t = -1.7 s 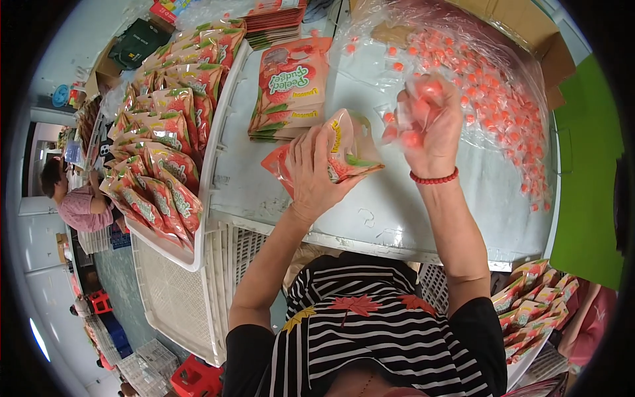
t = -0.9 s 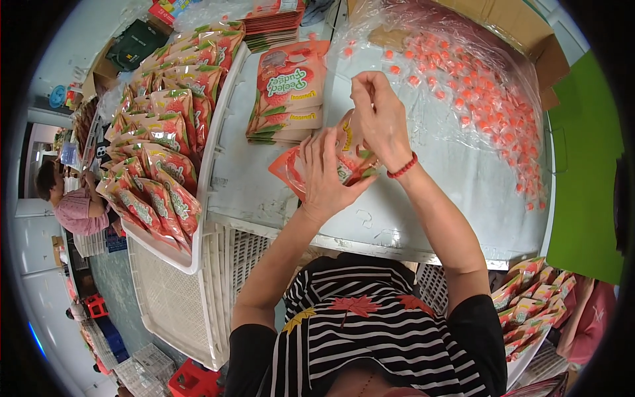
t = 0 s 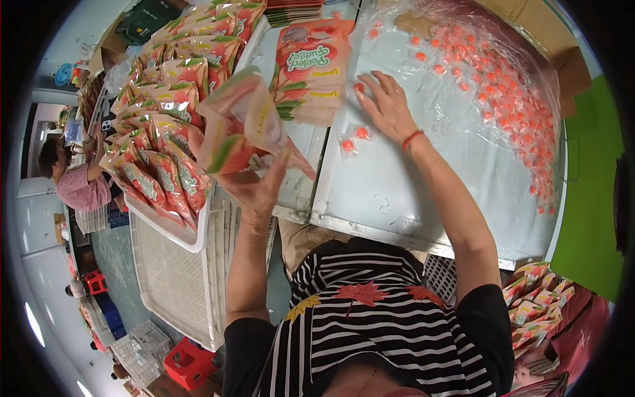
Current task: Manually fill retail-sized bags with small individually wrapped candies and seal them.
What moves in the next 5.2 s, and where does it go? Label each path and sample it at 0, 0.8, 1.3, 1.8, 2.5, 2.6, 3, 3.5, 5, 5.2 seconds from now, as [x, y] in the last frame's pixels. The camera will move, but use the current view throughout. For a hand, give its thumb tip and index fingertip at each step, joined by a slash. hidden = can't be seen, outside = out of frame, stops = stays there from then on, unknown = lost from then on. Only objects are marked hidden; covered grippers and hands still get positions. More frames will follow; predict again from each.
pink Peeled Fudge pouch: [250, 131] [325, 129] [346, 131] [342, 121] [367, 122] [364, 129] [363, 136] [361, 154] [319, 168] [321, 155]
few wrapped red candies: [355, 137] [393, 131] hidden hidden hidden hidden hidden hidden hidden hidden
left hand: [289, 155]/[197, 131] [359, 159]/[286, 112] [396, 159]/[342, 101] [383, 136]/[314, 94] [331, 92]/[340, 111] [329, 90]/[341, 110] [317, 91]/[323, 111] [340, 122]/[350, 113] [283, 140]/[291, 131] [301, 163]/[286, 127]
right hand: [363, 100]/[364, 80] [378, 126]/[381, 125] [349, 105]/[365, 100] [332, 157]/[347, 119] [393, 148]/[397, 122] [399, 146]/[399, 123] [399, 126]/[410, 110] [389, 141]/[389, 106] [375, 162]/[391, 155] [371, 156]/[379, 147]

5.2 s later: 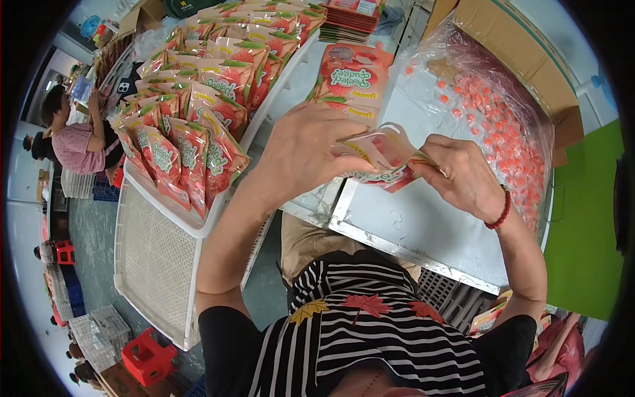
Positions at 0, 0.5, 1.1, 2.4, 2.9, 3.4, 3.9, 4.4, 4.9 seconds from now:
pink Peeled Fudge pouch: [379, 159] [385, 182] [394, 184] [398, 178] [393, 176] [322, 119] [110, 171] [124, 163] [130, 167]
left hand: [364, 161]/[359, 127] [379, 168]/[368, 160] [378, 168]/[376, 161] [390, 160]/[391, 154] [397, 155]/[392, 148] [360, 175]/[282, 119] [132, 167]/[111, 170] [147, 165]/[126, 169] [241, 111]/[222, 93]
right hand: [417, 168]/[424, 163] [419, 170]/[422, 165] [427, 171]/[428, 163] [420, 176]/[424, 168] [419, 174]/[423, 165] [341, 118]/[324, 104] [344, 129]/[333, 133] [380, 161]/[373, 160] [384, 191]/[378, 189]

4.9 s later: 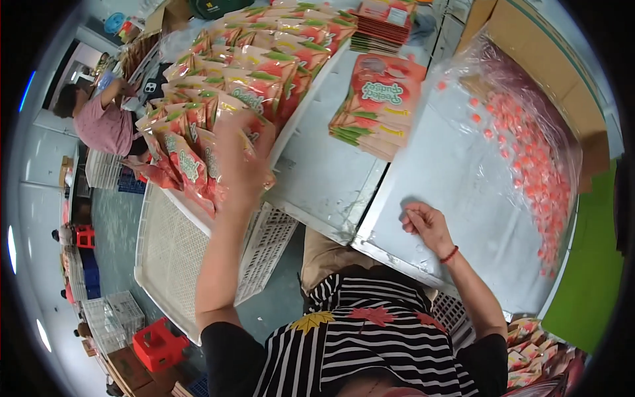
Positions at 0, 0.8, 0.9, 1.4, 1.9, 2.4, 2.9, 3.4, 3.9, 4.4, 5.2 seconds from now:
pink Peeled Fudge pouch: [385, 89] [380, 90] [378, 90] [423, 139] [416, 157] [417, 163] [416, 169] [421, 194] [434, 211] [416, 188] [366, 193]
left hand: [265, 132]/[244, 114] [365, 122]/[374, 109] [362, 121]/[370, 110] [417, 185]/[417, 181] [433, 198]/[423, 196] [425, 185]/[421, 179] [433, 206]/[450, 194] [454, 237]/[467, 225] [429, 253]/[466, 211] [423, 215]/[438, 170] [374, 212]/[356, 158]
right hand: [407, 213]/[402, 210] [400, 219]/[395, 214] [400, 219]/[395, 214] [428, 185]/[425, 175] [441, 193]/[433, 183] [443, 195]/[442, 196] [449, 201]/[438, 205] [459, 210]/[449, 197] [461, 205]/[443, 190] [472, 192]/[468, 187] [510, 180]/[499, 168]

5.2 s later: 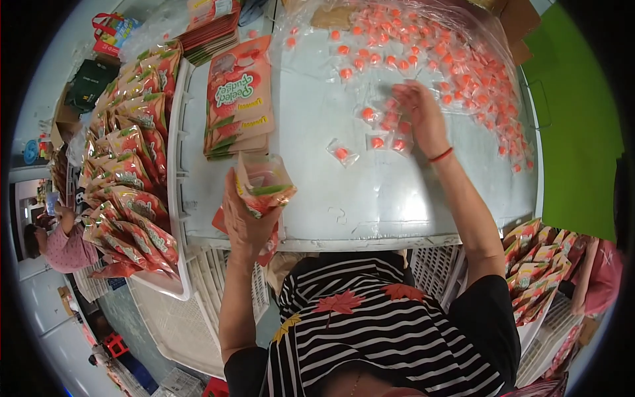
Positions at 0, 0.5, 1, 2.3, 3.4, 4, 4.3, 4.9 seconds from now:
pink Peeled Fudge pouch: [256, 197] [245, 202] [247, 202] [231, 194] [231, 186] stops
handful of wrapped red candies: [385, 127] [381, 132] [324, 179] [324, 179] [324, 179] [324, 179] [322, 173] [320, 167]
left hand: [281, 205]/[230, 170] [269, 210]/[215, 181] [270, 213]/[218, 181] [254, 198]/[197, 176] [257, 194]/[200, 168] [255, 195]/[198, 168] [254, 198]/[201, 171] [257, 196]/[204, 169]
right hand: [420, 92]/[403, 85] [418, 125]/[419, 113] [418, 113]/[418, 103] [311, 118]/[304, 106] [383, 63]/[375, 57] [336, 89]/[349, 67] [313, 150]/[315, 124] [457, 113]/[454, 102]

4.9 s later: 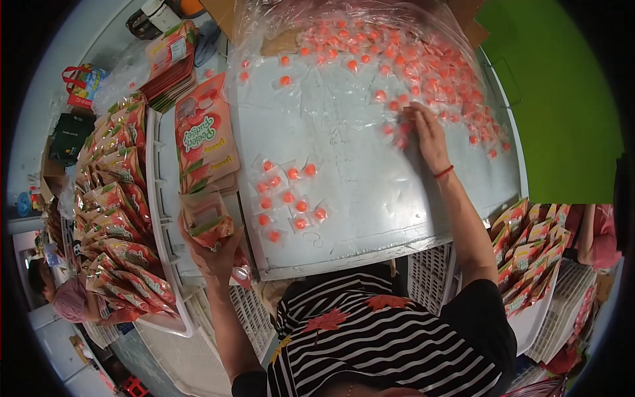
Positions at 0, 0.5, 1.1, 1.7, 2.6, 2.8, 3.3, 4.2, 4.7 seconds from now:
pink Peeled Fudge pouch: [211, 226] [211, 226] [210, 227] [243, 229] [246, 225] [247, 220] [255, 211] [212, 220] [235, 213]
handful of wrapped red candies: [288, 197] [288, 197] [288, 197] [288, 197] [288, 197] [288, 197] [288, 197] [274, 180] [286, 141]
handful of wrapped red candies: [397, 121] [384, 133] [388, 150] [362, 149] [336, 185] [330, 166] hidden hidden hidden
left hand: [236, 232]/[184, 215] [239, 234]/[186, 213] [238, 236]/[188, 214] [269, 239]/[231, 205] [277, 231]/[237, 195] [279, 226]/[241, 184] [297, 212]/[254, 171] [247, 225]/[183, 210] [269, 213]/[217, 183]
right hand: [420, 113]/[415, 103] [401, 104]/[396, 92] [435, 113]/[416, 102] [349, 168]/[342, 140] [321, 191]/[318, 177] [314, 171]/[316, 162] [260, 161]/[264, 163] [266, 206]/[255, 178] [268, 131]/[266, 132]

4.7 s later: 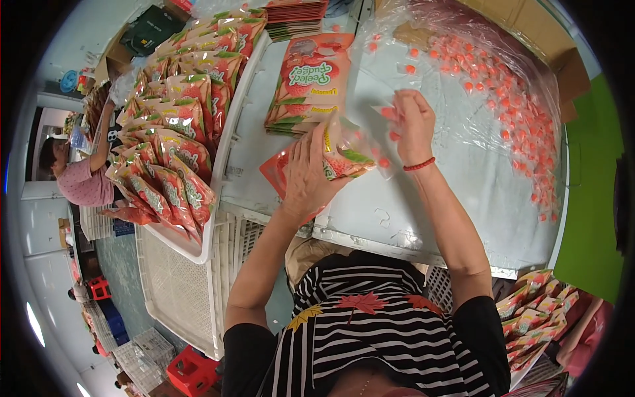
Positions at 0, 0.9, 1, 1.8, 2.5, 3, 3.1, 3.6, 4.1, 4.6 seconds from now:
pink Peeled Fudge pouch: [322, 159] [290, 156] [290, 162] [311, 159] [325, 155] [348, 203] [345, 211] [333, 174] [337, 185] [339, 194]
left hand: [352, 175]/[322, 122] [327, 176]/[268, 137] [320, 182]/[258, 147] [338, 179]/[279, 135] [364, 167]/[325, 120] [337, 169]/[342, 135] [336, 160]/[349, 155] [310, 145]/[329, 147] [314, 149]/[322, 142] [319, 159]/[326, 160]
right hand: [393, 101]/[388, 102] [418, 148]/[427, 127] [398, 145]/[406, 121] [366, 147]/[369, 142] [342, 157]/[346, 147] [366, 186]/[368, 175] [362, 188]/[366, 174] [359, 174]/[356, 152] [362, 165]/[374, 152] [351, 179]/[372, 167]

